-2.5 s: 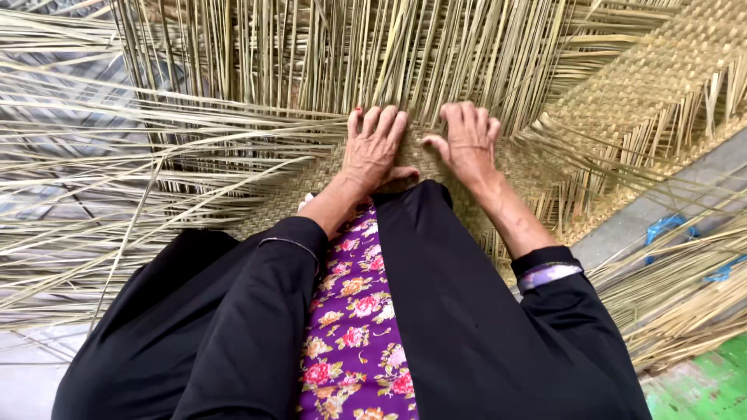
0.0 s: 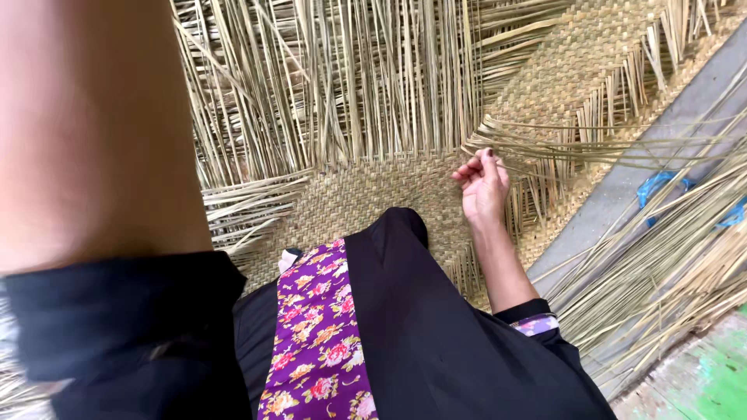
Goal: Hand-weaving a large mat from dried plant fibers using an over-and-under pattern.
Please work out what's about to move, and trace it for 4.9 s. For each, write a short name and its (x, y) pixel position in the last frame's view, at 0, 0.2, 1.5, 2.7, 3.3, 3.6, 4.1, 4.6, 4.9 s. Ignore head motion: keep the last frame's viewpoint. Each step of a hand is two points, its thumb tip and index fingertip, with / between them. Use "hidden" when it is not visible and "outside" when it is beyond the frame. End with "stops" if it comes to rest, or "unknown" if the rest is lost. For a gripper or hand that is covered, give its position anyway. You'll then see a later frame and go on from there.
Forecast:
bunch of dried plant fiber strands: (403, 82) (403, 82) (391, 78) (388, 78) (395, 76) (394, 73) (395, 78) (397, 78) (391, 77)
right hand: (487, 151)/(479, 157) (486, 161)/(480, 162) (445, 133)/(453, 139) (434, 149)/(432, 152) (426, 155)/(422, 151) (416, 147)/(419, 151) (413, 147)/(414, 146) (413, 159)/(417, 156) (406, 150)/(407, 157)

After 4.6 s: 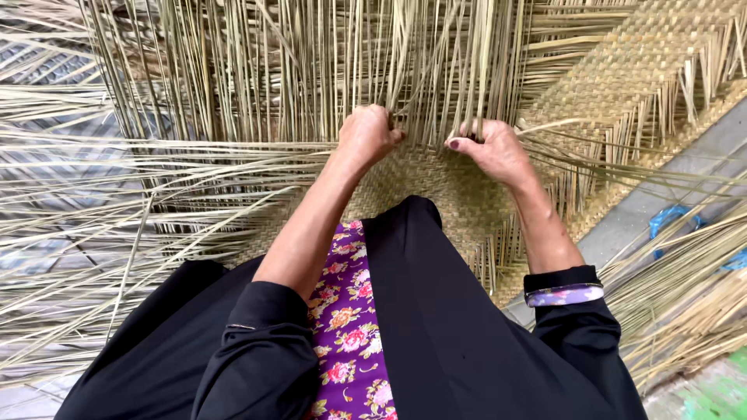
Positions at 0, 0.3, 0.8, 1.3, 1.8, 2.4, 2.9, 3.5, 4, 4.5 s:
bunch of dried plant fiber strands: (441, 65) (435, 62) (439, 60) (426, 59) (436, 54) (457, 47) (436, 59) (441, 69) stops
left hand: (397, 131)/(389, 133) (399, 129)/(396, 134) (410, 138)/(401, 135) (410, 142)/(401, 132) (414, 146)/(414, 135) (442, 88)/(447, 90) (389, 139)/(372, 118) (350, 116)/(345, 99) outside (356, 158)/(338, 111)
right hand: (452, 141)/(455, 138) (446, 131)/(445, 138) (441, 135)/(445, 135) (426, 118)/(434, 134) (427, 117)/(440, 133) (454, 38)/(453, 27) (454, 121)/(448, 116) (429, 162)/(433, 137) (397, 163)/(426, 141) (428, 166)/(443, 142)

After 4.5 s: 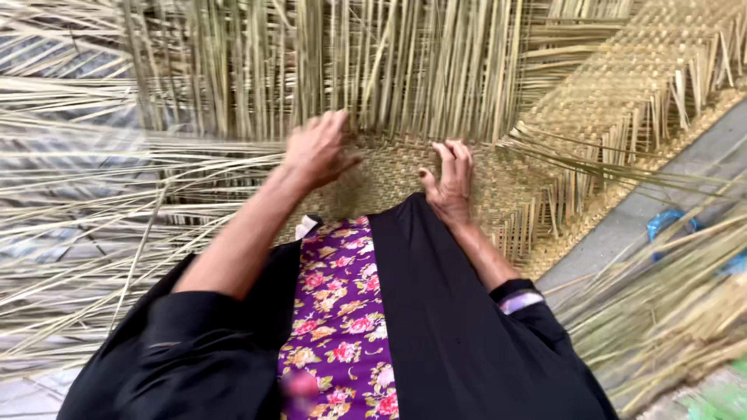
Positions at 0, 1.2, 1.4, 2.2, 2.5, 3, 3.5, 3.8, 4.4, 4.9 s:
left hand: (358, 157)/(342, 113) (357, 145)/(360, 135) (357, 143)/(357, 136) (357, 137)/(361, 132) (370, 138)/(357, 142) (369, 137)/(371, 134) (373, 131)/(369, 139) (380, 138)/(375, 141) (386, 131)/(376, 136) (392, 142)/(392, 136)
right hand: (426, 165)/(440, 142) (442, 161)/(447, 160) (492, 139)/(485, 137) (500, 128)/(503, 131) (501, 131)/(496, 138) (503, 136)/(504, 140) (487, 129)/(487, 139) (476, 134)/(482, 135) stops

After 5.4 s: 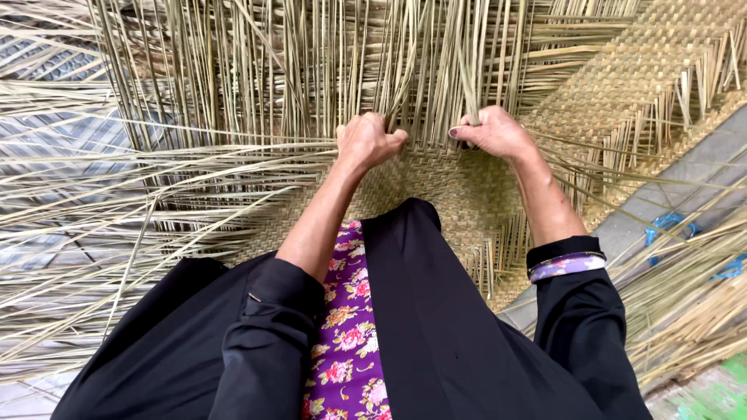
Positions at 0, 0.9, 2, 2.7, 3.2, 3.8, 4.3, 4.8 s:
bunch of dried plant fiber strands: (444, 65) (443, 61) (456, 64) (452, 63) (461, 61) (455, 66) (449, 67) (449, 67)
left hand: (394, 133)/(390, 140) (403, 136)/(404, 137) (421, 137)/(414, 139) (428, 139)/(412, 140) (427, 117)/(422, 124) (397, 118)/(392, 123) (171, 110)/(175, 104) (111, 122)/(100, 107)
right hand: (455, 130)/(462, 136) (448, 130)/(454, 139) (452, 137)/(455, 133) (433, 133)/(439, 133) (451, 107)/(445, 103) (492, 39)/(505, 21) (424, 183)/(437, 146) (515, 146)/(506, 156)

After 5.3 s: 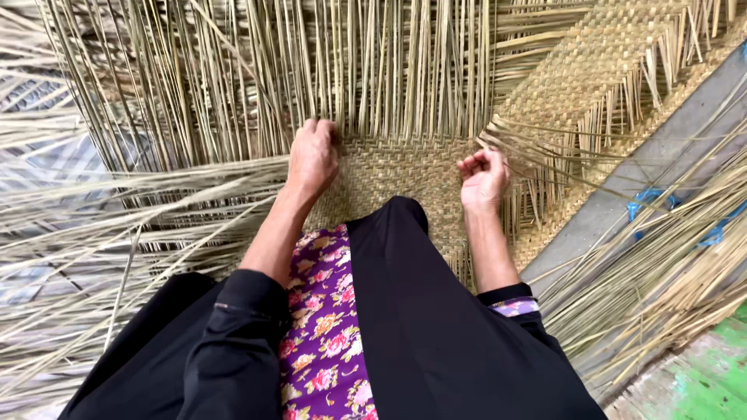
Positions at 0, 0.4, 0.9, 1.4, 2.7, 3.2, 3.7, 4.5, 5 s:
left hand: (329, 148)/(334, 135) (339, 135)/(335, 132) (348, 136)/(340, 140) (347, 132)/(343, 126) (361, 136)/(360, 131) (373, 133)/(366, 140) (377, 133)/(374, 137) (395, 130)/(387, 130) (391, 122)/(388, 124)
right hand: (486, 151)/(481, 156) (437, 164)/(443, 159) (470, 112)/(468, 127) (473, 117)/(477, 117) (450, 122)/(456, 126) (457, 131)/(454, 126) (442, 125)/(448, 128) (430, 123)/(434, 121) (434, 128)/(432, 124)

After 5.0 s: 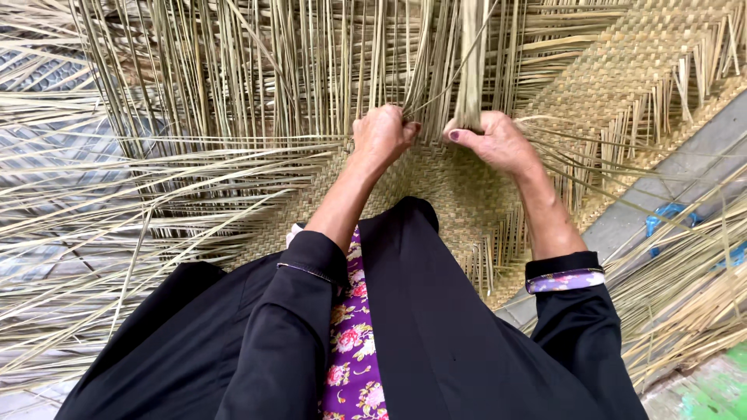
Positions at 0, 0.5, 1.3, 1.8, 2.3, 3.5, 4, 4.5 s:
left hand: (411, 124)/(408, 126) (405, 128)/(401, 132) (418, 127)/(414, 130) (427, 126)/(421, 129) (440, 114)/(445, 116) (35, 146)/(12, 166) (347, 139)/(363, 117) (344, 143)/(352, 136)
right hand: (456, 134)/(453, 130) (448, 121)/(456, 135) (440, 131)/(434, 126) (444, 122)/(438, 127) (456, 51)/(455, 52) (512, 151)/(507, 159) (497, 162)/(495, 162) (458, 152)/(467, 151)

